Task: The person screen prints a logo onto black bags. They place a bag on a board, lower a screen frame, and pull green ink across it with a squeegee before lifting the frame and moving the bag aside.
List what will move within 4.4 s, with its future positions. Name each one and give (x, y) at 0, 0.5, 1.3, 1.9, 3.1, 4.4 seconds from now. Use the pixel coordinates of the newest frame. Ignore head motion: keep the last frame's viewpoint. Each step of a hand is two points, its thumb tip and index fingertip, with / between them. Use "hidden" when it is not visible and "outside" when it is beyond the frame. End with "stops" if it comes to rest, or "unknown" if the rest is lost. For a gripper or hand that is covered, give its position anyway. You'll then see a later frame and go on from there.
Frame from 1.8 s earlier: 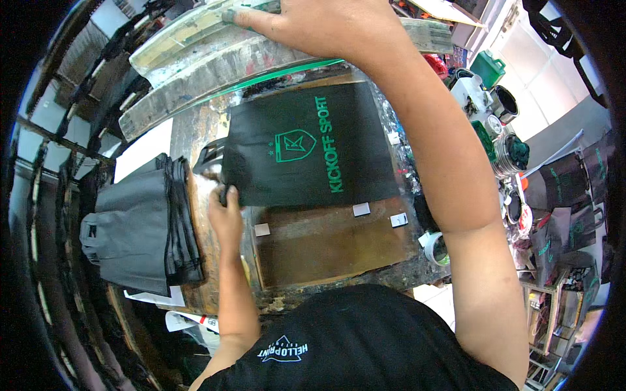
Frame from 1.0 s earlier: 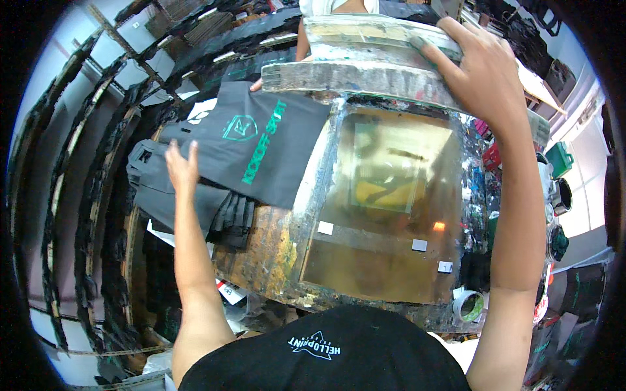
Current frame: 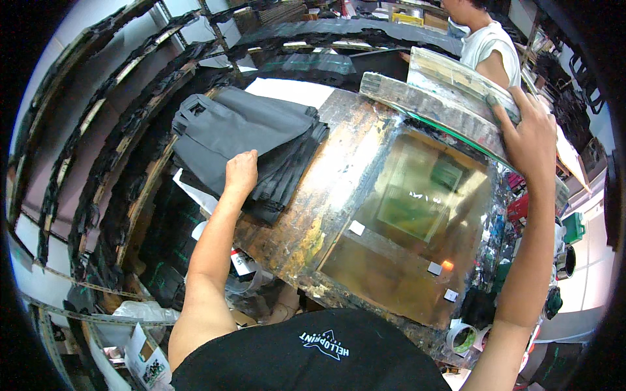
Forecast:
wooden screen frame with green mesh: (455, 122) (454, 121) (476, 137) (479, 147) (478, 126) (480, 144)
wooden squeegee: (462, 83) (460, 78) (467, 90) (473, 101) (459, 81) (467, 92)
black tote bag: (240, 135) (347, 179) (427, 201) (475, 245) (419, 208) (441, 207)
left hand: (254, 160)/(252, 160) (417, 207)/(418, 199) (374, 248)/(390, 224) (371, 219)/(384, 213) (388, 208)/(397, 188) (441, 232)/(437, 191)
right hand: (498, 105)/(512, 89) (499, 101)/(514, 84) (497, 91)/(514, 106) (494, 102)/(512, 89) (490, 76)/(506, 91) (497, 85)/(510, 85)

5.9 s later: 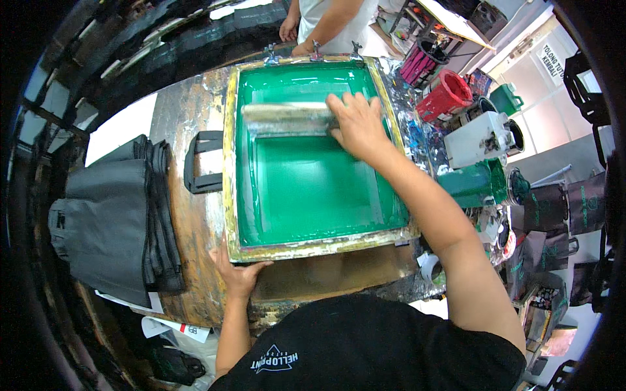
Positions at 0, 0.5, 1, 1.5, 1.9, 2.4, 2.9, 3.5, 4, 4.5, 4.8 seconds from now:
wooden screen frame with green mesh: (315, 161) (316, 160) (324, 160) (324, 160) (324, 160) (324, 160) (327, 159) (324, 99) (323, 66) (321, 53) (316, 53)
wooden squeegee: (303, 118) (294, 65) (289, 72) (302, 101) (313, 180) (319, 230) (323, 239) (311, 53) outside outside outside
black tote bag: hidden hidden hidden hidden hidden hidden hidden (360, 196) (319, 151) (194, 172) (155, 139)
left hand: (269, 263)/(226, 233) (267, 261)/(225, 236) (289, 82)/(259, 56) (292, 110)/(259, 103) (308, 192)/(270, 189) (310, 249)/(281, 220) (262, 253)/(219, 231) (221, 188)/(170, 169) (227, 200)/(221, 181) (94, 183)/(92, 165) (119, 224)/(100, 220)
right hand: (337, 131)/(331, 101) (319, 71)/(312, 48) (317, 78)/(311, 60) (326, 99)/(319, 90) (344, 178)/(338, 167) (353, 229)/(343, 216) (355, 244)/(342, 226) (350, 32)/(387, 24) outside outside outside

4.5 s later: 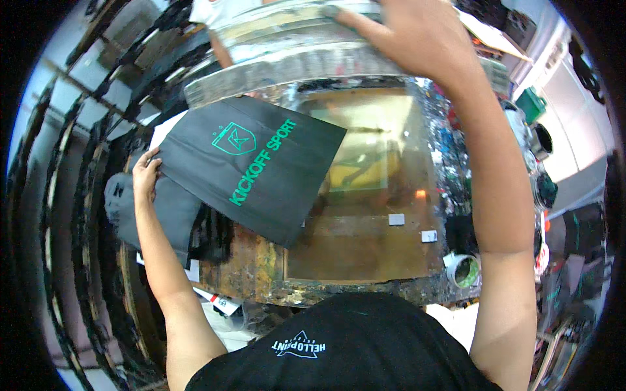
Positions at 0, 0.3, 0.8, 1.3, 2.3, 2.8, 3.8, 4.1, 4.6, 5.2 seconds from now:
wooden screen frame with green mesh: (347, 66) (343, 67) (328, 64) (320, 70) (353, 71) (359, 78) (351, 144) (351, 144) (352, 153) (355, 160)
wooden squeegee: (318, 24) (309, 21) (311, 25) (305, 31) (311, 30) (322, 41) (349, 180) (349, 200) (342, 137) (335, 84)
black tote bag: (249, 164) (217, 134) (217, 134) hidden hidden hidden hidden hidden hidden hidden
black tote bag: (161, 217) (161, 217) (161, 217) (152, 197) (349, 153) (359, 158) hidden hidden hidden hidden
left hand: (159, 162)/(158, 148) (175, 199)/(158, 193) (199, 228)/(188, 230) (173, 214)/(170, 219) (370, 203)/(352, 165) (381, 209)/(362, 171) (308, 233)/(275, 207) (311, 238)/(273, 210) (309, 246)/(272, 216) (304, 248)/(270, 221)
right hand: (334, 6)/(372, 9) (353, 19)/(379, 0) (363, 20)/outside (360, 26)/(377, 5) (331, 7)/(377, 18) (337, 15)/(376, 19) (391, 191)/(382, 166) (387, 213)/(382, 184) (376, 147)/(367, 122) (360, 91)/(352, 68)

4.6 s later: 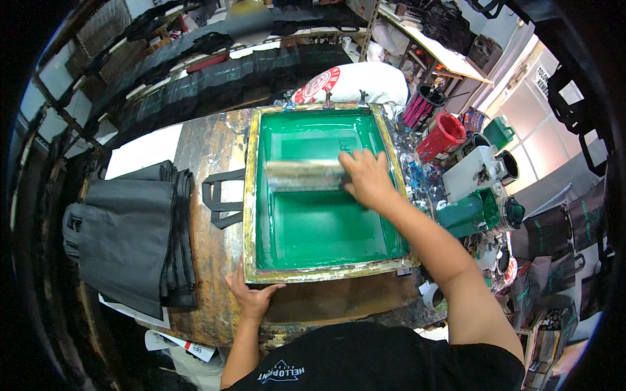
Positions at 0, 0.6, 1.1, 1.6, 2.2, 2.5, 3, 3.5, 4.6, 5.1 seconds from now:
wooden screen frame with green mesh: (325, 191) (326, 197) (334, 193) (334, 193) (334, 193) (334, 193) (334, 193) (337, 175) (330, 121) (325, 117)
wooden squeegee: (315, 175) (307, 115) (303, 117) (313, 126) (325, 201) (329, 251) (321, 254) (324, 242) (318, 71) (312, 71)
black tote bag: hidden hidden hidden hidden hidden hidden hidden hidden (289, 185) (182, 183)
left hand: (284, 287)/(243, 258) (279, 289)/(241, 262) (301, 138)/(276, 109) (308, 136)/(281, 128) (312, 214)/(284, 207) (316, 261)/(288, 257) (282, 275)/(244, 243) (267, 266)/(224, 241) (192, 181)/(193, 167) (114, 205)/(99, 200)
right hand: (350, 184)/(342, 159) (331, 123)/(325, 99) (335, 119)/(327, 110) (344, 132)/(344, 123) (363, 201)/(359, 192) (372, 248)/(368, 239) (356, 258)/(353, 236) (357, 245)/(357, 219) (369, 76)/(386, 55) (377, 79)/(388, 57)

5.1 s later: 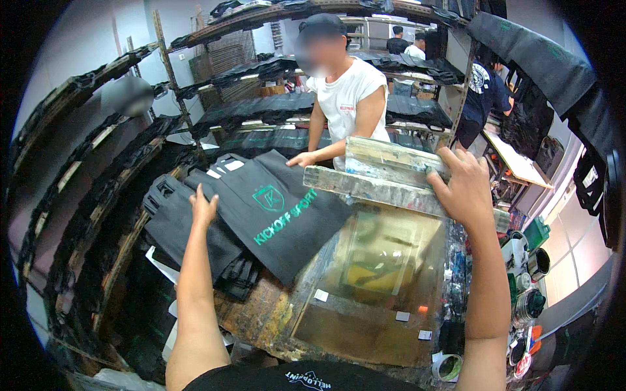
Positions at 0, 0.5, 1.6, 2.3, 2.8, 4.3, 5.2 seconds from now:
wooden screen frame with green mesh: (401, 195) (402, 189) (402, 198) (406, 188) (404, 188) (382, 256) (392, 257)
wooden squeegee: (399, 162) (401, 158) (404, 166) (411, 157) (401, 159) (373, 285) (389, 194)
black tote bag: (184, 230) (184, 230) (332, 241) (381, 247) (388, 261) hidden hidden
left hand: (215, 196)/(202, 186) (238, 262)/(223, 248) (384, 261)/(380, 262) (371, 322)/(378, 287) (389, 341)/(394, 305) (320, 316)/(303, 282) (318, 313)/(299, 278)
right hand: (433, 174)/(444, 160) (438, 175)/(447, 155) (425, 171)/(439, 155) (430, 156)/(439, 135) (429, 156)/(439, 147) (401, 301)/(401, 279) (407, 204)/(407, 185)

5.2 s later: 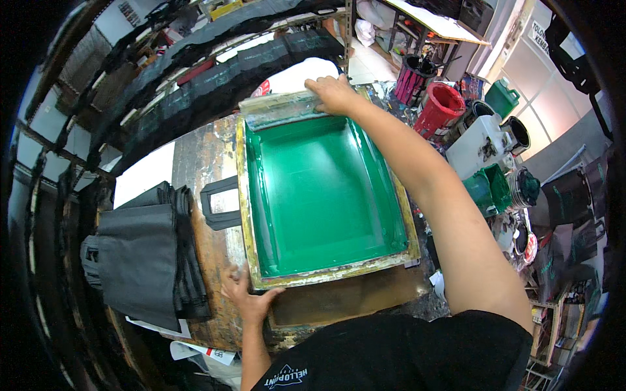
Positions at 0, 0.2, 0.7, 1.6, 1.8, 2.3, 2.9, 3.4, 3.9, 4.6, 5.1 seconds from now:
wooden screen frame with green mesh: (323, 191) (323, 191) (323, 191) (323, 191) (323, 191) (323, 191) (326, 190) (313, 169) (299, 114) (286, 106) (290, 103)
wooden squeegee: (291, 109) (286, 108) (294, 109) (309, 163) (320, 204) (331, 248) (334, 266) (285, 151) (258, 80) (254, 68) (265, 62)
black tote bag: hidden hidden hidden hidden hidden hidden hidden (345, 245) (328, 191) (194, 202) (158, 160)
left hand: (283, 287)/(242, 263) (263, 246)/(221, 210) (288, 119)/(261, 113) (301, 178)/(269, 173) (310, 219)/(276, 217) (317, 265)/(288, 249) (271, 284)/(244, 269) (230, 232)/(176, 220) (264, 246)/(247, 228) (132, 224)/(124, 215) (188, 277)/(167, 276)
right hand: (319, 108)/(308, 87) (317, 98)/(306, 87) (326, 112)/(322, 99) (345, 161)/(342, 152) (360, 198)/(356, 188) (371, 245)/(368, 232) (367, 270)/(360, 255) (334, 141)/(367, 104) (307, 71)/(339, 32) (325, 65)/(357, 38) (336, 64)/(363, 32)

